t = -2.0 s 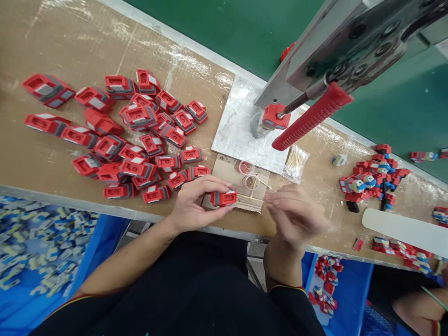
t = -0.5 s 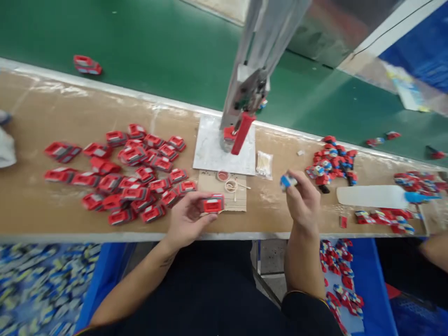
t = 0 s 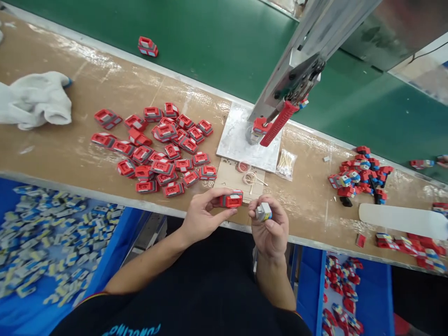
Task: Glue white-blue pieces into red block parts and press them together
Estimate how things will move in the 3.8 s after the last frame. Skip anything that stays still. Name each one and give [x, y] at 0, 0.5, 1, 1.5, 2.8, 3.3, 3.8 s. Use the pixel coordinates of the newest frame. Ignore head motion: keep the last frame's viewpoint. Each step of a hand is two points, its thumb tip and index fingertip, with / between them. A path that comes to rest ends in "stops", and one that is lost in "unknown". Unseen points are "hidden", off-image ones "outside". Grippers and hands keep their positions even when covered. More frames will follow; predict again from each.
red block part: [230, 199] [234, 196] [237, 203] [206, 181] [250, 96] [271, 114] [268, 117]
white-blue piece: [263, 212] [247, 207] [243, 217] [205, 199] hidden hidden hidden
red block with white-blue insert: [261, 126] [261, 126] [261, 126] [261, 126] [317, 99] [320, 105] [320, 105]
red press lever: [278, 124] [278, 124] [278, 124] [278, 124] [278, 124] [278, 124] [314, 93]
left hand: [238, 212]/[235, 194] [235, 208]/[238, 191] [241, 229]/[241, 205] [204, 201]/[200, 167] [248, 114]/[239, 103] [260, 132]/[261, 115] [264, 132]/[263, 118]
right hand: [264, 218]/[258, 202] [243, 210]/[251, 205] [246, 223]/[247, 207] [256, 191]/[261, 160] [298, 107]/[303, 108] unknown

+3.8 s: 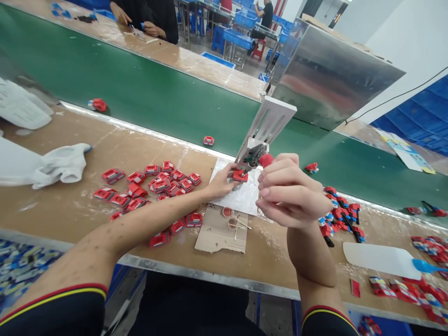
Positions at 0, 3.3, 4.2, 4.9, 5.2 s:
red press lever: [267, 161] hidden [242, 183] stops
blue crate of white-blue pieces: [35, 266] outside outside outside outside
left hand: [242, 182]/[240, 171] [12, 335]/[32, 319] outside outside outside

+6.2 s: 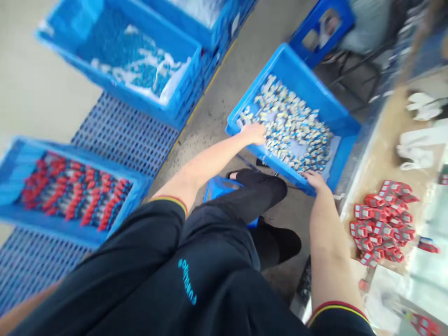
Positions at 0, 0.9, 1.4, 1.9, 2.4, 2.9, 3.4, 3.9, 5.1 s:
blue crate of white-blue pieces: [293, 121] [293, 131] stops
handful of white-blue pieces: hidden [302, 130] [326, 122] outside outside outside stops
red block part: [428, 245] [428, 245] [428, 245] [428, 245] [428, 245] [428, 245] [446, 229] [437, 223] hidden
left hand: [256, 141]/[254, 142] [306, 124]/[303, 120] unknown
right hand: [301, 167]/[306, 166] [310, 126]/[311, 127] [335, 114]/[337, 116] unknown

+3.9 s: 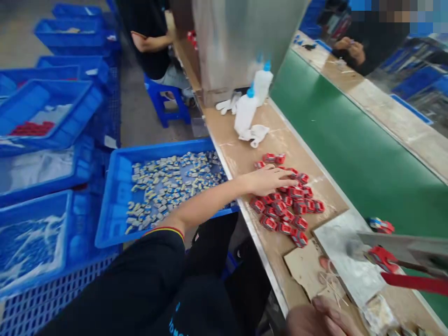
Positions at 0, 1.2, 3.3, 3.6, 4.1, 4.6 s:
handful of white-blue pieces: hidden [202, 197] outside outside outside hidden
left hand: [272, 191]/[294, 187] [197, 194]/[188, 192] [319, 333]/[328, 321] outside outside [181, 200]/[183, 196]
right hand: outside/[343, 322] [209, 194]/[218, 191] outside outside outside [293, 324]/[296, 286]

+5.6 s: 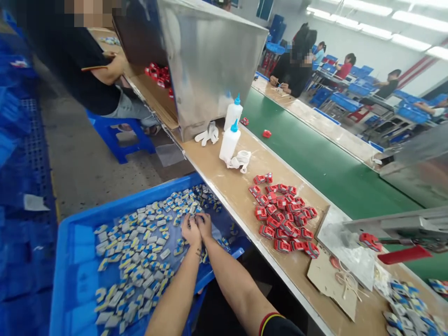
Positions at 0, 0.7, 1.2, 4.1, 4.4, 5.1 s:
blue crate of white-blue pieces: [137, 261] [137, 261] [137, 261] hidden [158, 255] [161, 251]
handful of white-blue pieces: [196, 221] [188, 227] outside hidden hidden hidden
right hand: [194, 213]/[197, 210] [180, 226]/[183, 225] outside unknown

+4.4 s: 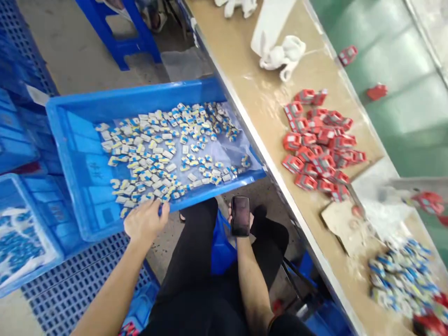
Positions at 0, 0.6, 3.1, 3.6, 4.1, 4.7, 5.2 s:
blue crate of white-blue pieces: [154, 157] [155, 149] [229, 150] stops
red block part: [348, 55] [348, 55] [348, 55] [340, 109] [314, 185] [361, 197] [340, 197]
cotton swab: hidden hidden hidden hidden hidden [387, 240] [381, 226]
left hand: [164, 200]/[161, 208] [165, 201]/[160, 205] [305, 140]/[290, 147] [388, 116]/[385, 108] [446, 251]/outside [434, 231]/[433, 214] [402, 214]/[409, 206]

